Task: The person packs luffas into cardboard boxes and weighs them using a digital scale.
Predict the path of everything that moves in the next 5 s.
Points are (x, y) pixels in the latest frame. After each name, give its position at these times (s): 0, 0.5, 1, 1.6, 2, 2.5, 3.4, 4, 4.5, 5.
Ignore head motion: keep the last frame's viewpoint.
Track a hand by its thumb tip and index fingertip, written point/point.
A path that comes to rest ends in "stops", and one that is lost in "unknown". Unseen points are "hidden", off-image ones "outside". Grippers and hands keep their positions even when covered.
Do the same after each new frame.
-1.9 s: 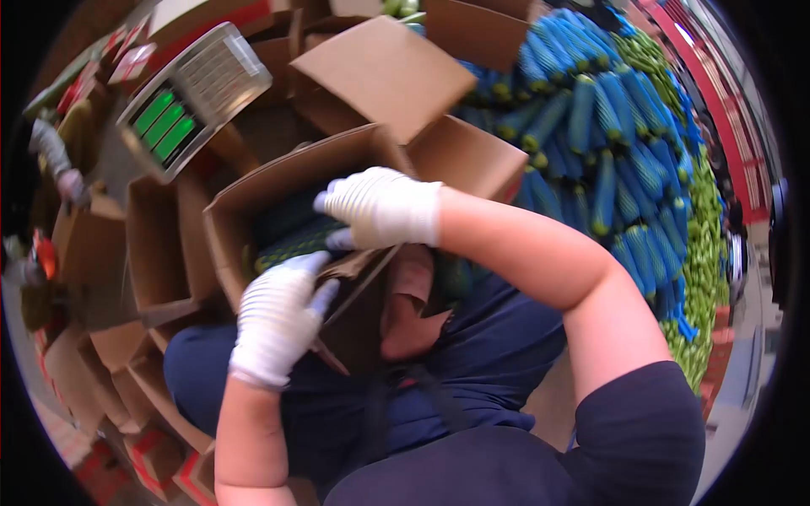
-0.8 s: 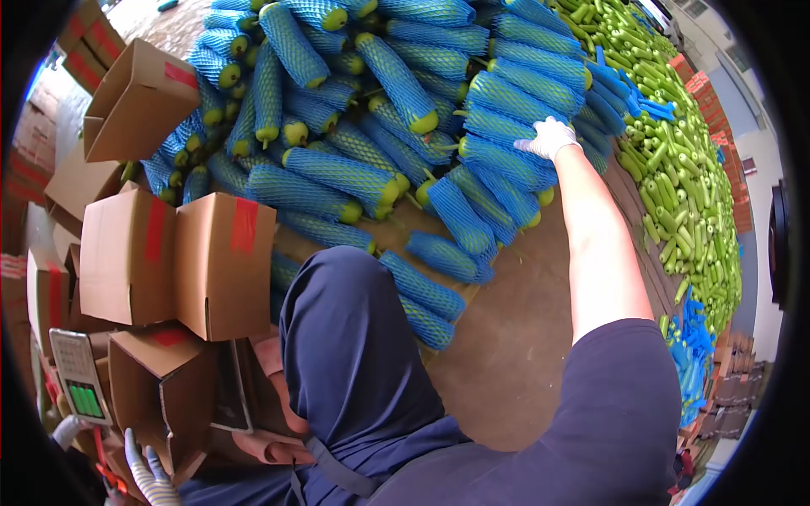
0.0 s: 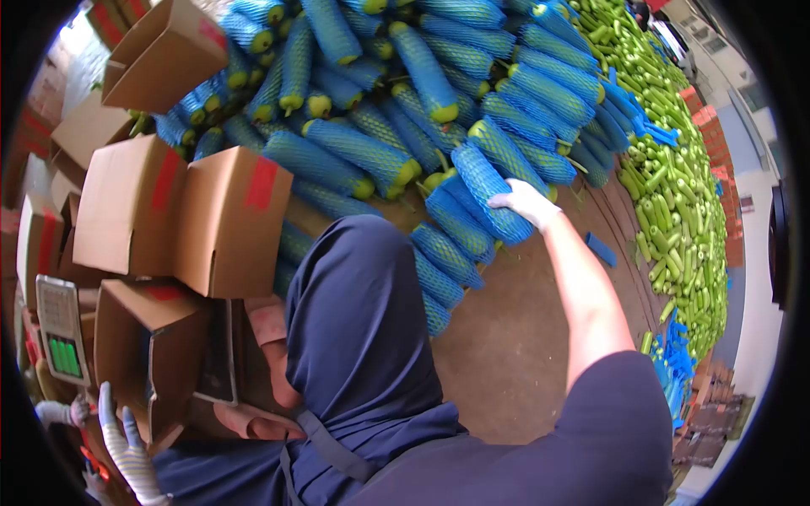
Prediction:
open cardboard box with torn edge: (152, 357) (152, 357) (152, 357) (152, 357) (152, 357) (141, 354) (136, 354) (139, 368) stops
short luffa in blue net: (490, 192) (103, 391) (113, 352) (99, 371) (110, 353) (131, 343) (132, 343) (129, 356) (75, 369) (463, 201)
curved-stem luffa in blue net: (133, 388) (133, 388) (133, 388) (133, 388) (133, 388) (133, 388) (133, 388) (133, 388) (151, 363) (168, 343)
left hand: (123, 410)/(105, 386) (120, 441)/(91, 348) (130, 370)/(95, 334) (83, 374)/(76, 363) (121, 370)/(102, 350) (146, 362)/(120, 335) (150, 360)/(123, 337) (145, 374)/(116, 344) (54, 398)/(57, 344) (173, 380)/(156, 350)
right hand: (491, 204)/(496, 189) (191, 459)/(144, 332) (164, 376)/(159, 308) (175, 363)/(159, 330) (145, 354)/(128, 313) (140, 350)/(125, 314) (157, 354)/(144, 328) (141, 341)/(124, 316) (77, 389)/(71, 333) (441, 204)/(470, 169)

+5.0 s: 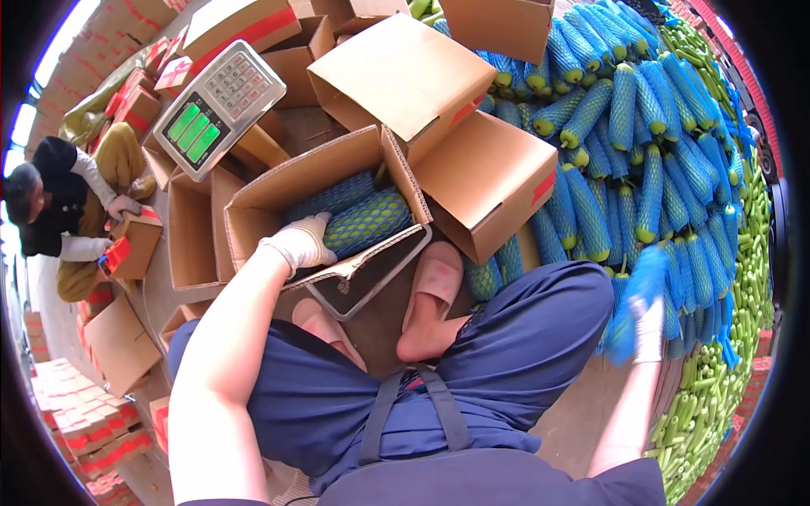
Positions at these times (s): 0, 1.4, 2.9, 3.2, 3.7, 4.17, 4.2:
open cardboard box with torn edge: (327, 213) (327, 213) (327, 213) (327, 213) (327, 213) (327, 213) (322, 255)
curved-stem luffa in blue net: (354, 225) (164, 185) (299, 211) (312, 219) (310, 219) (298, 226) (302, 219)
luffa in blue net: (332, 199) (326, 232) (636, 296) (622, 316) hidden hidden hidden
left hand: (333, 260)/(327, 218) (135, 190)/(187, 153) (288, 263)/(294, 197) (308, 267)/(304, 203) (301, 252)/(309, 191) (246, 218)/(254, 195) (251, 227)/(259, 200)
right hand: (633, 297)/(650, 287) (342, 189)/(353, 183) (654, 288)/(653, 279) (637, 292)/(637, 282) (336, 240)/(273, 202) (293, 272)/(261, 199) (290, 275)/(260, 202)

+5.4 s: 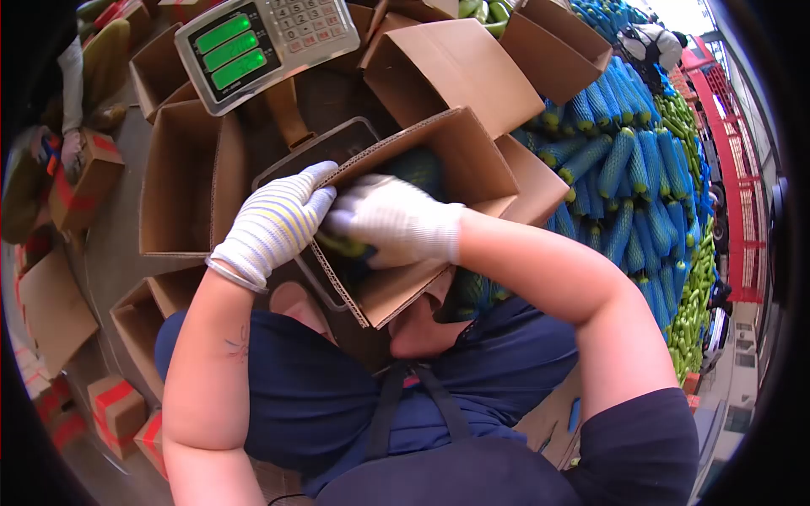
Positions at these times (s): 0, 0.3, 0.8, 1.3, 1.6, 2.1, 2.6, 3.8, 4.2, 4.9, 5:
open cardboard box with torn edge: (411, 215) (404, 217) (394, 224) (403, 215) (411, 218) (400, 219) (384, 209) (385, 207) (392, 211) stops
curved-stem luffa in blue net: (373, 209) (398, 192) (424, 176) (353, 224) (387, 203) (455, 172) (375, 195) (407, 200) hidden hidden hidden
luffa in blue net: hidden hidden hidden hidden hidden hidden hidden hidden (526, 335) (621, 300) (601, 310)
left hand: (323, 193)/(327, 166) (333, 182)/(332, 161) (331, 185)/(332, 166) (323, 186)/(329, 164) (333, 184)/(335, 164) (327, 183)/(329, 164) (314, 175)/(316, 158) (341, 182)/(334, 147) (299, 138)/(284, 100) (646, 314)/(600, 246) (621, 313)/(589, 244)
right hand: (375, 252)/(341, 223) (412, 219)/(386, 160) (449, 201)/(441, 144) (365, 249)/(339, 198) (340, 267)/(323, 226) (473, 187)/(482, 127) (431, 187)/(450, 188) (617, 179)/(591, 165) (506, 340)/(537, 318) (662, 340)/(655, 311) (640, 334)/(634, 315)

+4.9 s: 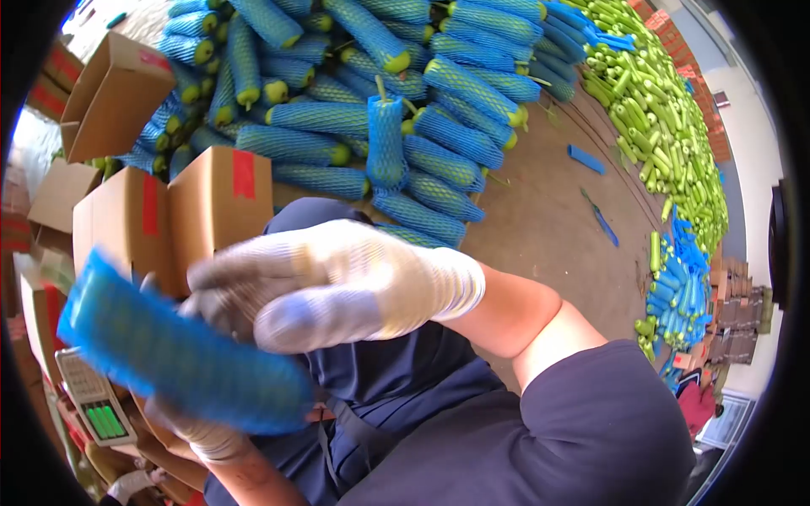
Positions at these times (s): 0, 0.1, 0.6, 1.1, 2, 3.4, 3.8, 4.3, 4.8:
luffa in blue net: (184, 348) (184, 403) (169, 467) (143, 437) hidden (214, 374) stops
long luffa in blue net: hidden (405, 266) (405, 266) (405, 266) (383, 267) (301, 144) (163, 385) (171, 406) (169, 388)
left hand: (150, 422)/(155, 300) (153, 451)/(147, 334) (154, 472)/(152, 430) (143, 441)/(125, 423) (192, 383)/(199, 361) (146, 419)/(139, 402) (114, 432)/(104, 416) (122, 423)/(103, 408) (130, 421)/(108, 406)
right hand: (279, 284)/(224, 247) (369, 187)/(334, 173) (438, 182)/(445, 149) (425, 207)/(427, 180) (403, 293)/(401, 262) (371, 182)/(342, 179) (154, 392)/(130, 370) (140, 424)/(118, 417) (159, 289)/(150, 277)

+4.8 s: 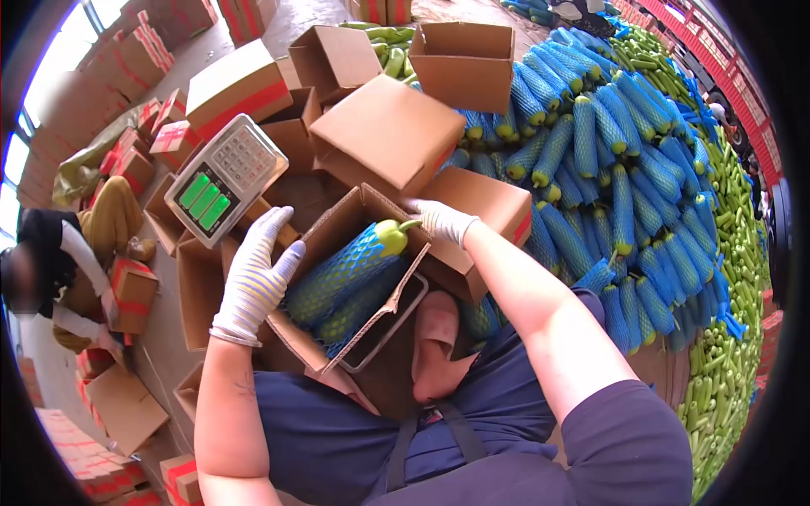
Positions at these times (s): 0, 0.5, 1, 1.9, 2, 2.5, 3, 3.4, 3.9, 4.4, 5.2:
open cardboard box with torn edge: (348, 278) (348, 278) (353, 281) (344, 285) (341, 279) (344, 274) (343, 279) (342, 270) (341, 279) (349, 285) (221, 376)
long luffa in blue net: (344, 272) (344, 272) (344, 272) (338, 262) (337, 260) (339, 261) (339, 264) (326, 273) (340, 270) stops
cardboard box with red tape: (481, 228) (472, 213) stops
cardboard box with red tape: (386, 137) (384, 116) stops
left hand: (298, 249)/(286, 212) (285, 252)/(273, 219) (293, 264)/(277, 230) (368, 261)/(346, 215) (365, 260)/(340, 217) (369, 261)/(345, 222) (379, 250)/(371, 222) (377, 236)/(371, 220) (365, 238)/(364, 226) (307, 340)/(309, 337) (198, 416)/(202, 414)
right hand: (407, 216)/(401, 200) (450, 249)/(437, 223) (440, 233)/(434, 211) (413, 233)/(413, 222) (410, 230)/(411, 219) (413, 226)/(416, 221) (416, 230)/(419, 222) (398, 218)/(407, 216) (397, 218)/(406, 215) (402, 223)/(407, 227) (265, 362)/(274, 350)

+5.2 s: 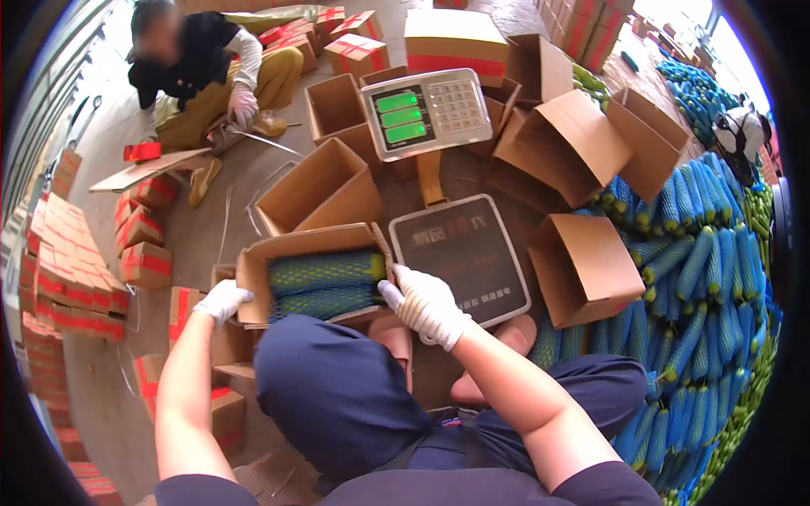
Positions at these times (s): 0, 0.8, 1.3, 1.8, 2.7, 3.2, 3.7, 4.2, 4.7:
open cardboard box with torn edge: (316, 276) (240, 235) (309, 209) stops
thick luffa in blue net: (651, 334) (651, 334) (651, 334) (651, 334) (651, 334) (651, 334) (646, 316) (684, 286) (540, 254)
cardboard box with red tape: (585, 268) (585, 268) (583, 269) (702, 306) outside stops
open cardboard box with red tape: (323, 190) (323, 190) (300, 218) (400, 93) (470, 243) (522, 265) (522, 265) (503, 258) (482, 278)
left hand: (252, 298)/(255, 298) (248, 239)/(255, 235) (293, 205)/(291, 190) (410, 273)/(408, 242) (405, 257)/(428, 257) (433, 336)/(460, 309) (495, 338)/(497, 313) (456, 304)/(471, 278) (424, 261)/(418, 226)
right hand: (387, 288)/(398, 283) (504, 326)/(504, 308) (578, 299)/(596, 272) (712, 371)/(713, 371) (639, 459)/(648, 456) (634, 349)/(644, 343) (612, 326)/(632, 315) (659, 299)/(651, 283) (527, 285)/(507, 254)

